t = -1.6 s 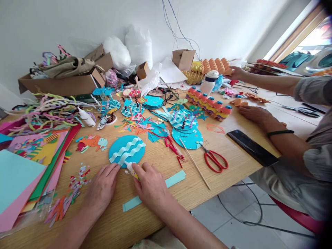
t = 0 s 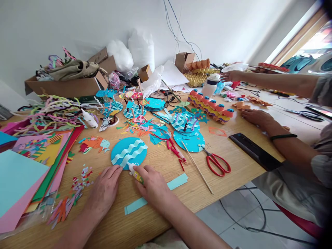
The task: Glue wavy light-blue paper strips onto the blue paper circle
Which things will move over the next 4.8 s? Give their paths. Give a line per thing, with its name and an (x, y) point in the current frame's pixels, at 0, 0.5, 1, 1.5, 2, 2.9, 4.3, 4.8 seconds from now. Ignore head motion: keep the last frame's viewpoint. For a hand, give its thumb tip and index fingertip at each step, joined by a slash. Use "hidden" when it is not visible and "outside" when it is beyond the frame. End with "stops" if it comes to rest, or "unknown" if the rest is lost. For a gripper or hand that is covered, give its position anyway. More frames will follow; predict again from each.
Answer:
glue bottle with yellow label: (137, 175) (137, 172) (139, 170) (136, 174) (140, 168) (136, 170) (136, 171) (141, 172)
right hand: (138, 180)/(132, 167) (138, 176)/(136, 170) (140, 171)/(140, 167) (139, 178)/(134, 170) (141, 175)/(135, 169) (137, 179)/(132, 173) (138, 178)/(132, 174) (144, 177)/(136, 167)

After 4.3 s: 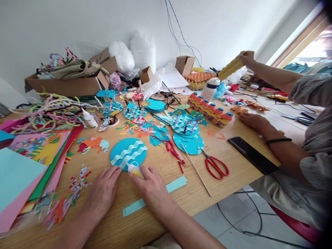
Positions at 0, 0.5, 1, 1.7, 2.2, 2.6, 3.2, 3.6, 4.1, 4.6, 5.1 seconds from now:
glue bottle with yellow label: (136, 172) (140, 173) (150, 171) (152, 167) (150, 166) (140, 167) (135, 167) (136, 169) (136, 172) (136, 171) (138, 174)
right hand: (137, 180)/(131, 176) (143, 179)/(136, 169) (150, 177)/(150, 169) (153, 170)/(156, 162) (147, 171)/(152, 161) (140, 171)/(141, 161) (136, 170)/(134, 164) (138, 170)/(134, 166) (140, 172)/(133, 167) (138, 176)/(133, 168) (139, 179)/(136, 170)

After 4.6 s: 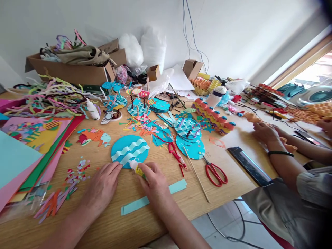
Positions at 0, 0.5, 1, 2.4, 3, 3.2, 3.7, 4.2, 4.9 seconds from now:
glue bottle with yellow label: (139, 170) (140, 173) (138, 170) (142, 171) (138, 170) (139, 173) (152, 175) (145, 120) (123, 121)
right hand: (141, 175)/(136, 166) (141, 178)/(138, 168) (141, 174)/(138, 169) (140, 178)/(137, 168) (137, 180)/(133, 177) (137, 183)/(134, 181) (155, 184)/(145, 178) (150, 128)/(149, 122) unknown

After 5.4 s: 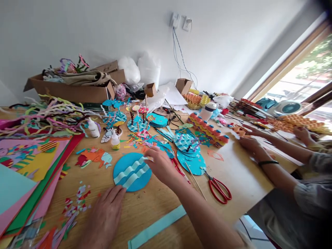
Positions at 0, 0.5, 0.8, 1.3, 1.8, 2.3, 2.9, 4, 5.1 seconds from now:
thin wooden stick: (197, 185) (192, 177) (188, 190) (144, 187) (142, 187) (141, 188) (141, 188) (140, 191) (140, 191)
left hand: (117, 199)/(127, 190) (117, 198)/(126, 189) (117, 198)/(126, 188) (117, 197)/(126, 188) (117, 197)/(126, 188) (118, 198)/(129, 185) (117, 196)/(131, 182) (118, 196)/(130, 182) (118, 196)/(127, 187)
right hand: (147, 159)/(143, 157) (199, 183)/(198, 187) (191, 200)/(184, 194) (157, 201)/(146, 192) (154, 201)/(143, 193) (155, 205)/(143, 193) (155, 206)/(143, 194) (155, 210)/(142, 196) (155, 208)/(142, 198)

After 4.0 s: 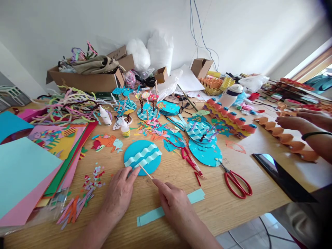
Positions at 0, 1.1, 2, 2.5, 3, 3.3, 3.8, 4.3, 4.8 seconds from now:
left hand: (129, 178)/(139, 167) (128, 179)/(136, 171) stops

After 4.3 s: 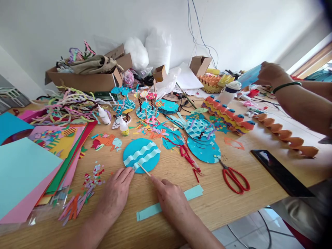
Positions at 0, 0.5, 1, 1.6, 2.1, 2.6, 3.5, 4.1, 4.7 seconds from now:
left hand: (124, 180)/(135, 171) (125, 181)/(135, 171) (126, 180)/(135, 171) (127, 179)/(135, 170) (124, 178)/(134, 170) (123, 179)/(134, 170) (128, 183)/(133, 171) (129, 181)/(133, 169) (128, 177)/(140, 166)

